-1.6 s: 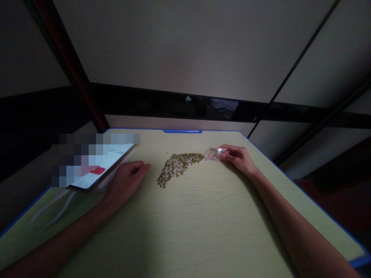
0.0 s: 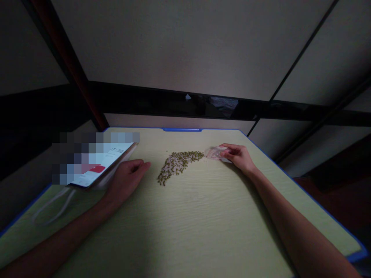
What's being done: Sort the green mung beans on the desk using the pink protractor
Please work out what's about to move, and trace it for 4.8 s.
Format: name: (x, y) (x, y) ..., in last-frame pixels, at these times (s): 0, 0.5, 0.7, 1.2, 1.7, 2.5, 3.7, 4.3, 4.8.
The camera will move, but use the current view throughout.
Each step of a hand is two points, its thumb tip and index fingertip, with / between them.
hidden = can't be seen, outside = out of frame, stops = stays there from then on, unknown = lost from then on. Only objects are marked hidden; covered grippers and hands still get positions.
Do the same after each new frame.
translucent pink protractor: (215, 153) (214, 152) (214, 152) (214, 153) (212, 153) (212, 153) (208, 155) stops
right hand: (220, 153)/(218, 149) (218, 153)/(216, 148) (218, 153)/(216, 148) (217, 153)/(214, 148) (216, 154)/(213, 149) (214, 155)/(212, 150) (212, 155)/(210, 150) (211, 156)/(209, 151) (210, 157)/(208, 153)

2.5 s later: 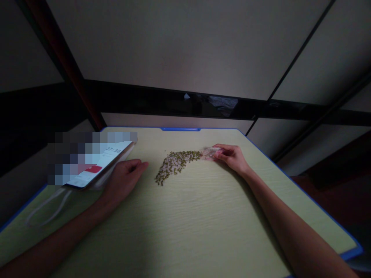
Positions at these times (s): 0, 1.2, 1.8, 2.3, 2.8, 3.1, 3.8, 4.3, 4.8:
translucent pink protractor: (210, 153) (207, 154) (206, 155) (204, 156) (205, 156) (206, 154) (206, 155) (206, 156) (204, 157)

